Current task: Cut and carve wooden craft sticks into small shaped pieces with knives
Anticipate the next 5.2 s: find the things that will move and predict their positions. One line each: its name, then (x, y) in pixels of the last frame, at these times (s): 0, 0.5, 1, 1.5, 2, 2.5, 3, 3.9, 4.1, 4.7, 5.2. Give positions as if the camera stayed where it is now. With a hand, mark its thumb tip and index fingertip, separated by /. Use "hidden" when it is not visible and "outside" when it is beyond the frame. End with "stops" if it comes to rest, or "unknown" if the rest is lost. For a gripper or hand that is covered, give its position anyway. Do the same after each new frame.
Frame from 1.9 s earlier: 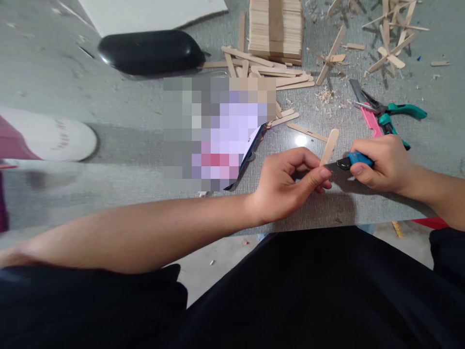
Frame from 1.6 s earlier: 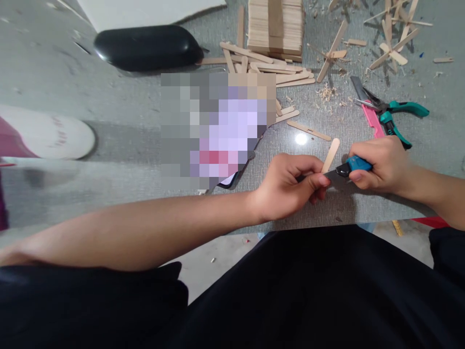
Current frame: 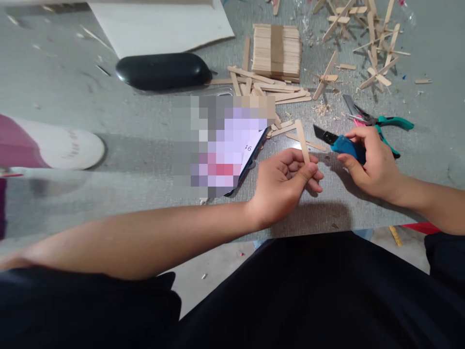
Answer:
wooden craft stick: (304, 149) (309, 149) (311, 150) stops
blue utility knife: (344, 146) (331, 152) (343, 149) stops
teal-handled needle-nose pliers: (378, 124) (378, 124) (378, 124) (390, 114) (356, 155) (357, 156) (358, 156) (359, 161) (360, 162) (372, 120) (365, 128)
small pink knife: (357, 118) (357, 118) (357, 118) (357, 118) (357, 118) (357, 118) (357, 118) (357, 118) (357, 118) (357, 118) (351, 130)
left hand: (331, 162)/(314, 165) (332, 161)/(318, 167) (329, 163)/(318, 169) (332, 163)/(320, 169) (328, 163)/(319, 167) (329, 166)/(320, 170) (328, 164)/(320, 166) (329, 163)/(319, 174) (331, 164)/(318, 175) (325, 159)/(313, 172) (328, 160)/(316, 172)
right hand: (337, 157)/(340, 138) (330, 163)/(326, 149) (370, 147)/(382, 119) (377, 125)/(384, 117) (355, 164)/(349, 154) (355, 164)/(349, 155) (357, 165)/(349, 154) (358, 171)/(353, 165) (359, 172)/(352, 165) (368, 129)/(367, 119) (360, 138)/(363, 129)

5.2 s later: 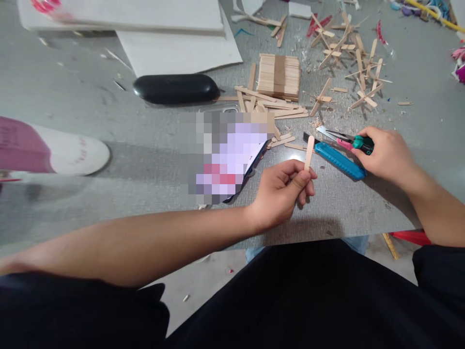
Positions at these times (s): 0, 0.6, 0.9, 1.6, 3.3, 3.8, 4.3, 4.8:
teal-handled needle-nose pliers: (357, 142) (365, 135) (369, 133) (392, 140) (396, 138) (353, 183) (341, 179) (340, 181)
small pink knife: (343, 143) (350, 141) (352, 140) (382, 154) stops
left hand: (322, 169)/(312, 180) (323, 171)/(312, 180) (323, 170)/(314, 180) (323, 172)/(315, 180) (325, 172)/(315, 181) (313, 167)/(309, 174) (312, 172)/(309, 178) (311, 174)/(310, 180)
right hand: (352, 150)/(355, 143) (356, 146)/(358, 138) (362, 145)/(364, 138) (380, 154)/(388, 149) (390, 151)/(389, 145) (335, 192)/(338, 187) (332, 187)/(332, 180) (335, 191)/(332, 184)

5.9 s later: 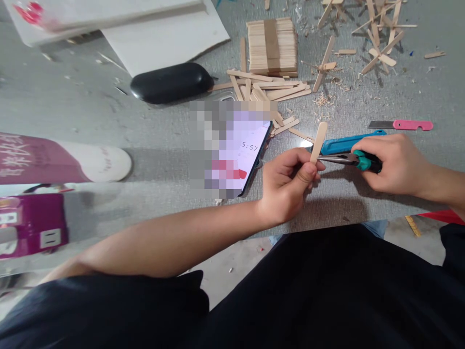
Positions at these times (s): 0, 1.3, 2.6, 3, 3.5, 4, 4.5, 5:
wooden craft stick: (317, 149) (351, 119) (331, 99) (306, 87) (295, 80) (321, 88) (344, 104) (357, 110)
blue utility knife: (348, 143) (348, 143) (348, 143) (348, 143) (348, 143) (335, 146) (391, 126) (385, 134)
teal-handled needle-nose pliers: (360, 161) (380, 139) (386, 127) (349, 190) (349, 183) (354, 177) stops
left hand: (324, 161)/(320, 173) (355, 136)/(347, 150) (345, 107)/(334, 133) (314, 95)/(318, 116) (301, 88)/(309, 109) (339, 104)/(325, 128) (361, 119)/(340, 144) (371, 127)/(351, 150)
right hand: (359, 168)/(352, 164) (372, 150)/(372, 149) (378, 138)/(374, 129) (345, 191)/(346, 179) (337, 195)/(346, 175) (334, 153)/(335, 145) (389, 134)/(377, 131) (390, 144)/(371, 144)

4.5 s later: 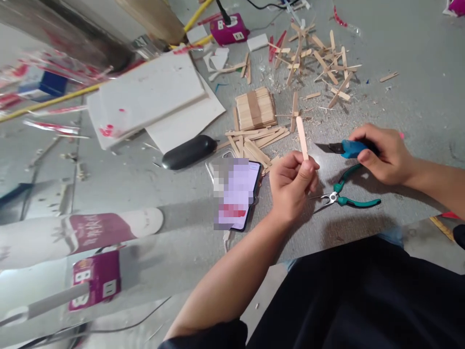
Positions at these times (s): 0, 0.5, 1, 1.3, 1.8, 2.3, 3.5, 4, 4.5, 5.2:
wooden craft stick: (304, 145) (313, 149) (316, 152) (318, 156) (321, 162) (327, 159) (318, 152) (318, 152) (323, 161) (316, 153)
blue utility knife: (353, 149) (350, 157) (353, 160) (354, 162) (354, 165) (352, 165) (353, 160) (352, 159) (353, 164) (352, 159)
left hand: (314, 157)/(313, 173) (322, 163)/(320, 178) (318, 161)/(322, 181) (321, 164)/(323, 185) (330, 170)/(328, 188) (335, 170)/(331, 188) (321, 160)/(325, 178) (320, 160)/(325, 180) (326, 166)/(331, 187) (323, 159)/(326, 181)
right hand: (352, 156)/(349, 152) (352, 167)/(349, 163) (354, 167)/(349, 166) (354, 170)/(357, 168) (352, 176)/(363, 167) (350, 179)/(360, 168) (349, 176)/(355, 162) (347, 174)/(360, 163) (352, 179)/(367, 168) (345, 178)/(356, 158)

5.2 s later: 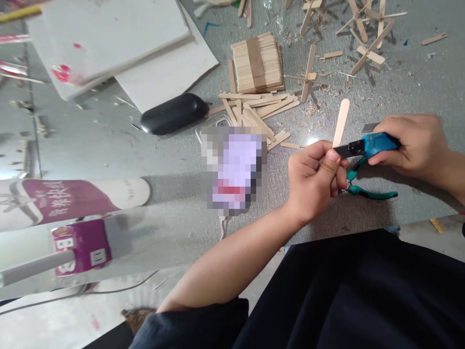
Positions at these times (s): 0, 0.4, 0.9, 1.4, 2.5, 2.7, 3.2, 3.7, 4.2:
wooden craft stick: (339, 132) (335, 129) (332, 126) (333, 125) (335, 124) (339, 129) (337, 124) (330, 118) (337, 120)
left hand: (351, 141)/(343, 168) (346, 133)/(339, 161) (345, 132)/(339, 160) (344, 134)/(340, 160) (345, 133)/(341, 162) (354, 139)/(339, 169) (350, 131)/(338, 161) (344, 122)/(335, 149) (348, 127)/(338, 159)
right hand: (365, 167)/(375, 144) (362, 161)/(374, 141) (367, 158)/(379, 145) (368, 155)/(380, 147) (370, 149)/(383, 153) (374, 153)/(395, 156) (374, 142)/(389, 160) (370, 145)/(398, 154) (370, 143)/(395, 153)

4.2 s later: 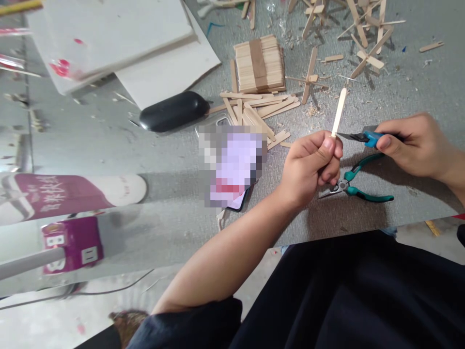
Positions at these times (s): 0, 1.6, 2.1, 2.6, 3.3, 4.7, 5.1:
wooden craft stick: (337, 121) (345, 129) (340, 124) (341, 125) (344, 128) (339, 129) (331, 122)
blue utility knife: (373, 140) (379, 146) (381, 147) (378, 142) (381, 142) (376, 141) (382, 136)
left hand: (348, 127)/(337, 160) (359, 138)/(339, 166) (354, 134)/(338, 161) (355, 137)/(340, 163) (354, 135)/(339, 169) (355, 139)/(339, 168) (351, 132)/(336, 161)
right hand: (369, 144)/(392, 155) (380, 134)/(385, 168) (383, 139)/(391, 167) (374, 149)/(400, 154) (374, 149)/(403, 154) (370, 156)/(379, 144) (373, 154)/(390, 146)

